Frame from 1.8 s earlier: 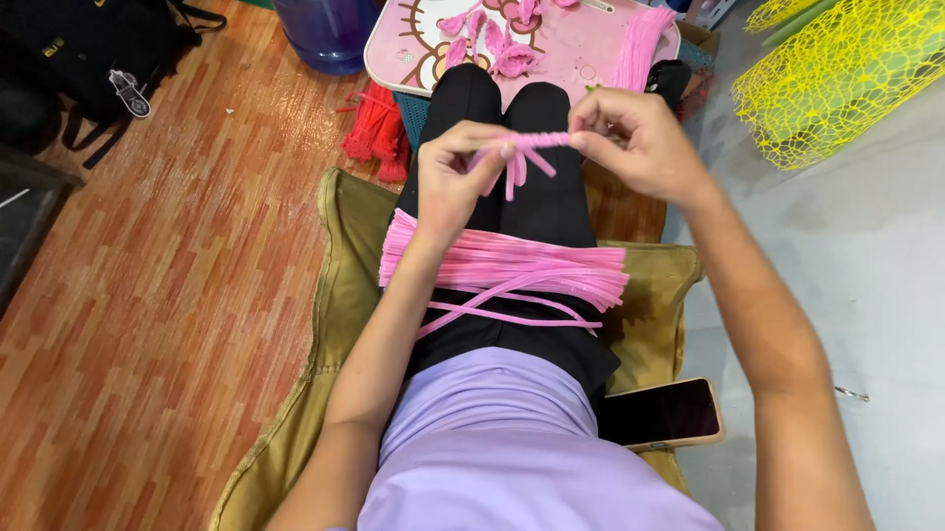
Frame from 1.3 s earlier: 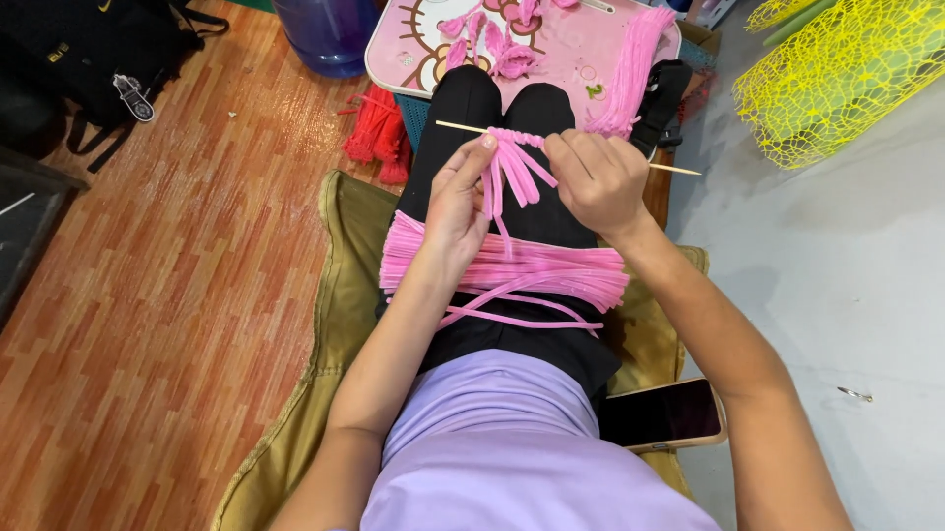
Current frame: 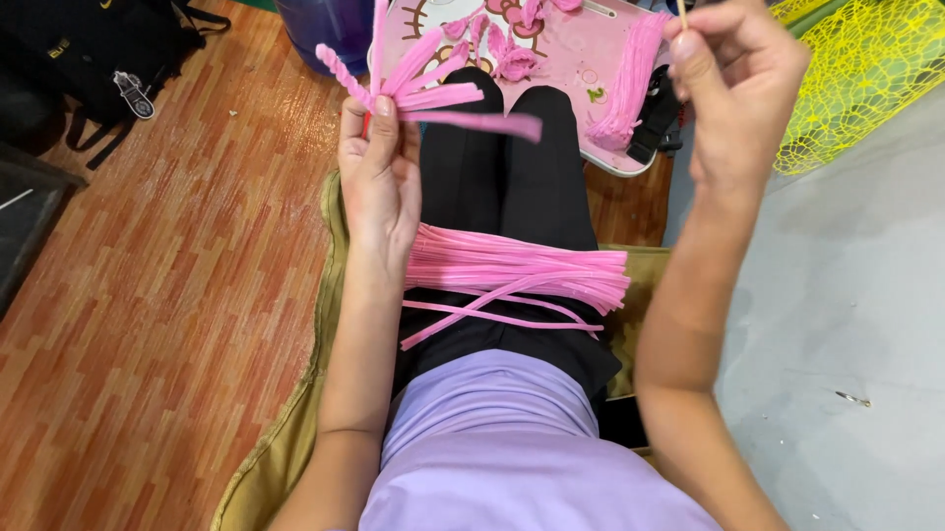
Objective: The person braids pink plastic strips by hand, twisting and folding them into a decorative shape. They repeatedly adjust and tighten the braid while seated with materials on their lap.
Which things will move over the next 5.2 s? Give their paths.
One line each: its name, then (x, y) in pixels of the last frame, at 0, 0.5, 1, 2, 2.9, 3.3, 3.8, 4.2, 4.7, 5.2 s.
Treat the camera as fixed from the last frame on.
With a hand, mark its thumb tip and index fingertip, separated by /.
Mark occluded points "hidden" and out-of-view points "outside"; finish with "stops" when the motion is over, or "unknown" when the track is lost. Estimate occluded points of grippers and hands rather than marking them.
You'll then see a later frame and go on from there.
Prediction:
pink pipe-cleaner petal piece: (406, 91) (407, 93) (419, 96) (428, 118) (452, 125) (496, 153) (506, 164) (481, 127) (485, 130) (479, 144)
thin wooden skewer: (684, 25) (561, 94) (577, 83) (495, 242) (535, 240) (582, 155) (550, 124) (567, 67) (574, 138) (547, 184)
left hand: (384, 105)/(371, 104) (385, 115)/(372, 102) (398, 118)/(386, 112) (428, 121)/(409, 119) (461, 142)/(440, 123) (493, 139)/(484, 153) (497, 142)/(492, 164) (493, 132)/(467, 141) (494, 145)/(479, 117) (486, 152)/(462, 150)
right hand: (676, 26)/(681, 31) (562, 118)/(571, 69) (580, 98)/(579, 68) (484, 239)/(482, 248) (536, 239)/(531, 246) (556, 161)/(554, 161) (547, 120)/(543, 120) (579, 88)/(577, 94) (562, 133)/(553, 142) (532, 181)/(533, 191)

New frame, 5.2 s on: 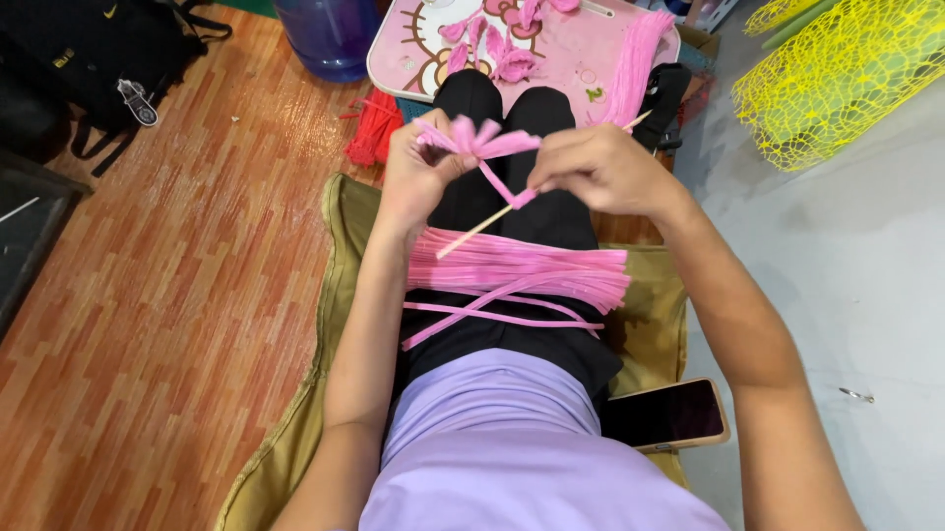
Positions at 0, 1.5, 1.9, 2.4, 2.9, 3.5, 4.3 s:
pink pipe-cleaner petal piece: (475, 148) (504, 155) (472, 123) (457, 115) (489, 132) (460, 135) (483, 165)
thin wooden skewer: (543, 186) (547, 166) (532, 152) (527, 123) (525, 149) (530, 174) (543, 180)
left hand: (483, 155)/(459, 153) (496, 154)/(485, 160) (479, 141)/(474, 120) (465, 126)/(450, 136) (481, 130)/(474, 138) (466, 155)/(461, 141) (489, 182)/(474, 171)
right hand: (529, 183)/(530, 193) (520, 163)/(524, 168) (524, 147)/(517, 167) (522, 125)/(529, 130) (516, 147)/(516, 148) (524, 172)/(520, 178) (529, 182)/(534, 189)

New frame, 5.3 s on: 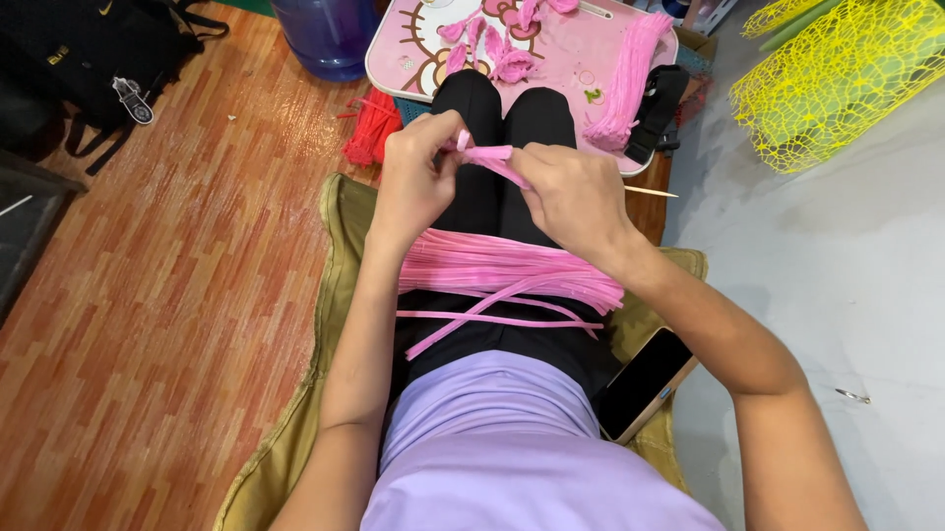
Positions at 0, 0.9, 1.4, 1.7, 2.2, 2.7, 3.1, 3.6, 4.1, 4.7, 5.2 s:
pink pipe-cleaner petal piece: (484, 156) (471, 143) (477, 150) (454, 146) (458, 125) (469, 126) (450, 114) (439, 100) (456, 113) (483, 120) (483, 160)
thin wooden skewer: (558, 176) (552, 161) (557, 156) (600, 150) (498, 308) stops
left hand: (462, 150)/(465, 154) (471, 161)/(461, 139) (473, 173)/(468, 142) (450, 167)/(445, 141) (458, 144)/(448, 137) (472, 145)/(464, 138) (454, 133)/(438, 124) (396, 118)/(404, 90) (454, 120)/(468, 136) (474, 128)/(493, 143) (488, 160)/(484, 158)
right hand: (527, 168)/(513, 171) (525, 154)/(522, 160) (537, 157)/(542, 164) (582, 148)/(593, 157) (501, 290)/(499, 278) (522, 143)/(526, 133) (506, 131)/(515, 129) (483, 127)/(489, 125) (495, 129)/(506, 135) (641, 113)/(637, 120) (608, 127)/(613, 121)

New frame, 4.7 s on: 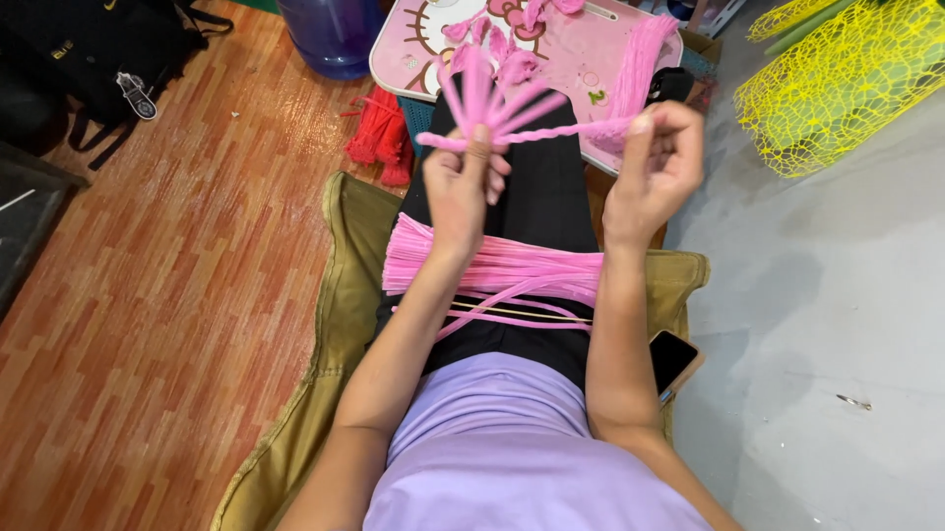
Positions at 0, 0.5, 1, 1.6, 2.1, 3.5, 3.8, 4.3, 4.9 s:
pink pipe-cleaner petal piece: (490, 121) (490, 161) (524, 213) (513, 193) (490, 166) (440, 91) (489, 117) (504, 122) (514, 135)
left hand: (481, 129)/(500, 144) (494, 162)/(490, 159) (521, 200)/(525, 208) (517, 171)/(513, 189) (481, 140)/(476, 162) (434, 116)/(431, 117) (477, 128)/(480, 139) (497, 137)/(493, 144) (512, 145)/(507, 149)
right hand: (650, 116)/(645, 123) (616, 130)/(622, 124) (568, 158)/(574, 150) (579, 160)/(582, 181) (621, 132)/(623, 144) (553, 160)/(550, 112) (526, 157)/(515, 126) (523, 143)/(522, 134) (535, 146)/(527, 137)

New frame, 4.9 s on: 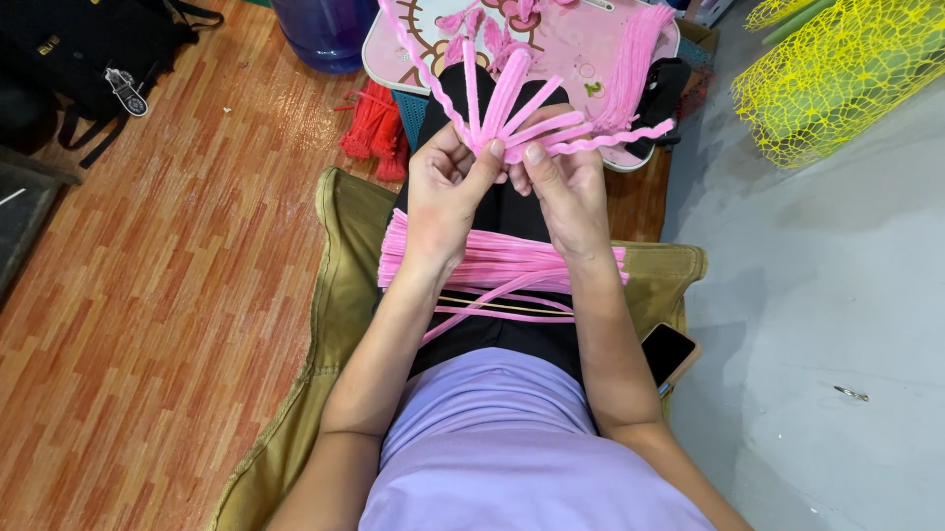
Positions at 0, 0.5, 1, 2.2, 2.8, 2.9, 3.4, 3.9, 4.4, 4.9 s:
pink pipe-cleaner petal piece: (508, 128) (520, 137) (532, 152) (544, 180) (545, 188) (546, 187) (549, 192) (559, 194) (565, 194) (572, 188)
left hand: (506, 139)/(502, 143) (522, 150)/(513, 150) (528, 167)/(518, 170) (535, 193)/(527, 198) (533, 182)/(525, 199) (532, 186)/(524, 201) (531, 199)/(525, 209) (537, 202)/(523, 230) (529, 199)/(510, 237) (561, 183)/(563, 168)
right hand: (529, 139)/(522, 131) (552, 140)/(547, 150) (543, 155)/(504, 126) (548, 168)/(484, 115) (549, 160)/(489, 109) (561, 160)/(490, 113) (543, 168)/(480, 136) (538, 181)/(472, 145) (546, 176)/(466, 139) (590, 154)/(549, 73)

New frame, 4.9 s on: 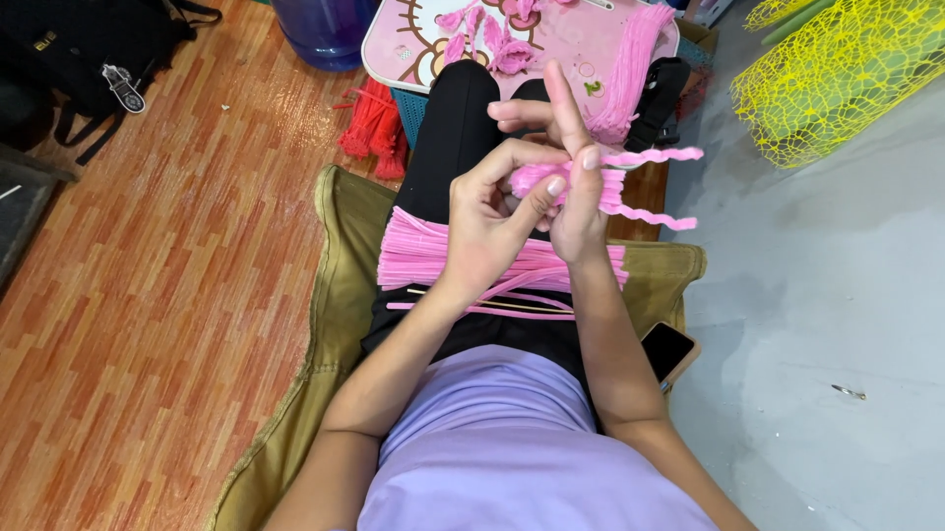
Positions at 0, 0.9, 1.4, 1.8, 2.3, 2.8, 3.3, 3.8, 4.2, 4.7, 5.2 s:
pink pipe-cleaner petal piece: (573, 184) (602, 177) (612, 190) (613, 192) (610, 197) (594, 190) (579, 196) (574, 197) (574, 181) (584, 178) (591, 168)
left hand: (562, 179)/(564, 165) (560, 202)/(560, 151) (565, 194)/(559, 184) (571, 200)/(559, 224) (556, 190)/(559, 211) (528, 184)/(565, 136) (507, 187)/(543, 183) (496, 169)/(523, 175) (536, 161)/(555, 142) (551, 175)/(542, 191) (538, 190)/(545, 184)
right hand: (591, 150)/(550, 69) (648, 129)/(579, 57) (657, 138)/(578, 65) (658, 141)/(583, 57) (664, 151)/(563, 86) (654, 157)/(587, 68) (638, 154)/(569, 73) (622, 168)/(571, 68) (623, 155)/(575, 52) (618, 123)/(531, 71) (611, 110)/(526, 81)

